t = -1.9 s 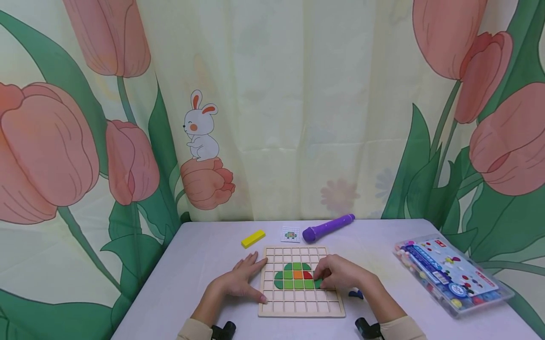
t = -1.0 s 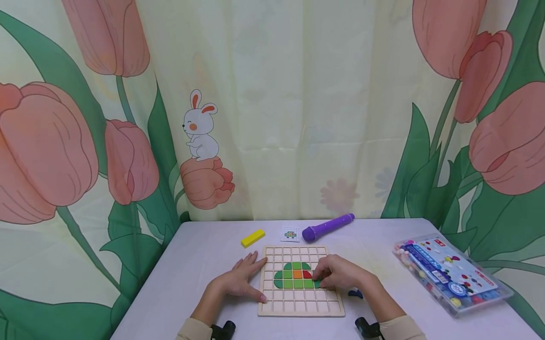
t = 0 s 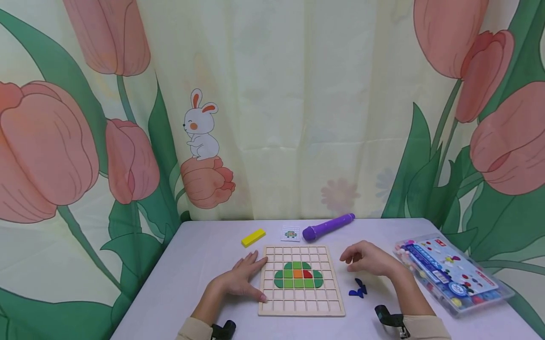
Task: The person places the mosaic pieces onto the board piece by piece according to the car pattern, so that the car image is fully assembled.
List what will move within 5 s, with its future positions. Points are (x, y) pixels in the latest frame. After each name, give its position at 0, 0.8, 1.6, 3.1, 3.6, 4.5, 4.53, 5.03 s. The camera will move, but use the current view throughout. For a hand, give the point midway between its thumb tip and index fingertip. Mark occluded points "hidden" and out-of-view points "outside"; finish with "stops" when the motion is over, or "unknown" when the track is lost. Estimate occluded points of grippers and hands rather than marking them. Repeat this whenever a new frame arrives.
blue semicircle mosaic piece: (359, 281) (358, 281) (358, 279) (308, 268) (292, 280) (288, 295) stops
right hand: (347, 268) (362, 282) (361, 283) (313, 269) (297, 282) (292, 297) stops

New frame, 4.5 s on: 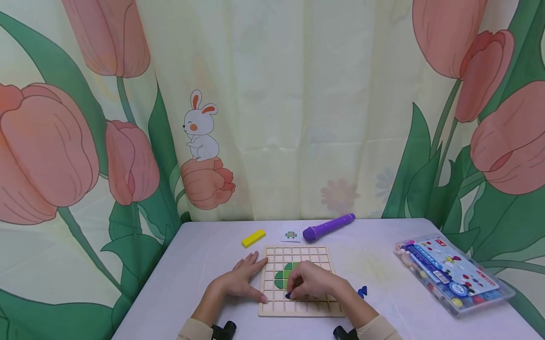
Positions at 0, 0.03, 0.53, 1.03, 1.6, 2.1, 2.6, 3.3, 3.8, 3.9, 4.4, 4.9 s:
right hand: (292, 298) (292, 298) (292, 299) (292, 301) (297, 290) (312, 268) (328, 262) (348, 272) (358, 279) (361, 282) (369, 291) (368, 290)

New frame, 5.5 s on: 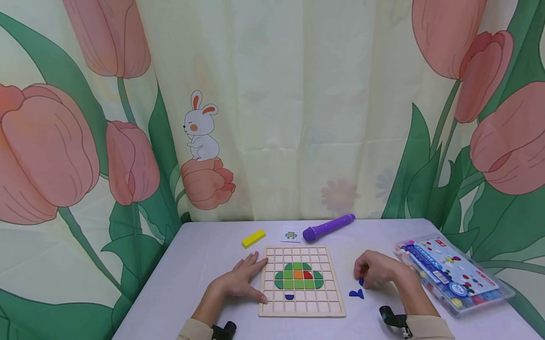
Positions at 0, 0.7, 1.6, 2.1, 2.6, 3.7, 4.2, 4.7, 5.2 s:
blue semicircle mosaic piece: (361, 281) (362, 280) (331, 260) (317, 260) (299, 259) (288, 279) (288, 288) (289, 292) (289, 292)
right hand: (365, 285) (363, 284) (331, 263) (319, 263) (302, 263) (291, 283) (290, 291) (290, 295) (291, 296)

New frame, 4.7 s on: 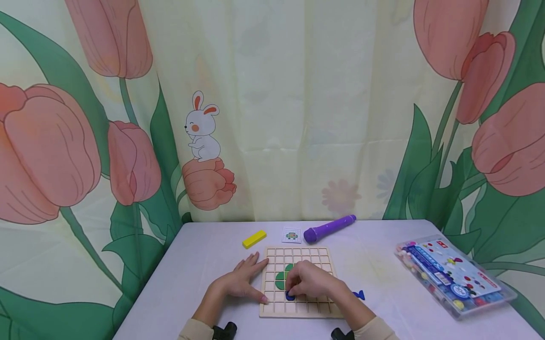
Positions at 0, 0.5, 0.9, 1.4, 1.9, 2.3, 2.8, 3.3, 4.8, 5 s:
right hand: (291, 296) (291, 296) (292, 297) (292, 297) (297, 278) (315, 269) (331, 266) (342, 269) (357, 296) (357, 296)

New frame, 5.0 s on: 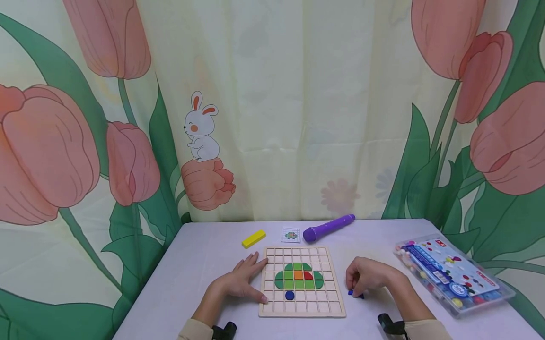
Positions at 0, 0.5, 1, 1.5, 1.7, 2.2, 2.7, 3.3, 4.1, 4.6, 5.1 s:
blue semicircle mosaic piece: (351, 292) (349, 290) (346, 286) (335, 269) (330, 265) (317, 274) (309, 283) (308, 293) stops
right hand: (356, 295) (354, 293) (352, 288) (339, 272) (334, 269) (321, 276) (313, 287) (312, 295) stops

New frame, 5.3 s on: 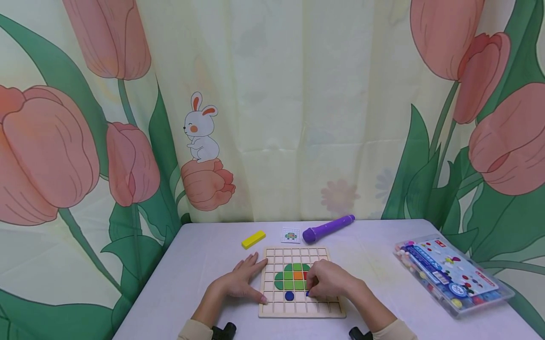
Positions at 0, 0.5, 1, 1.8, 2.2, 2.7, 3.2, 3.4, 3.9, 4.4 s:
blue semicircle mosaic piece: (360, 295) (360, 295) (360, 295) (360, 295) (360, 295) (360, 294) (356, 289) (355, 287) (352, 285) (349, 285)
right hand: (311, 297) (313, 293) (327, 283) (352, 282) (362, 292) (364, 295) (361, 291) (360, 290) (356, 290) (353, 290)

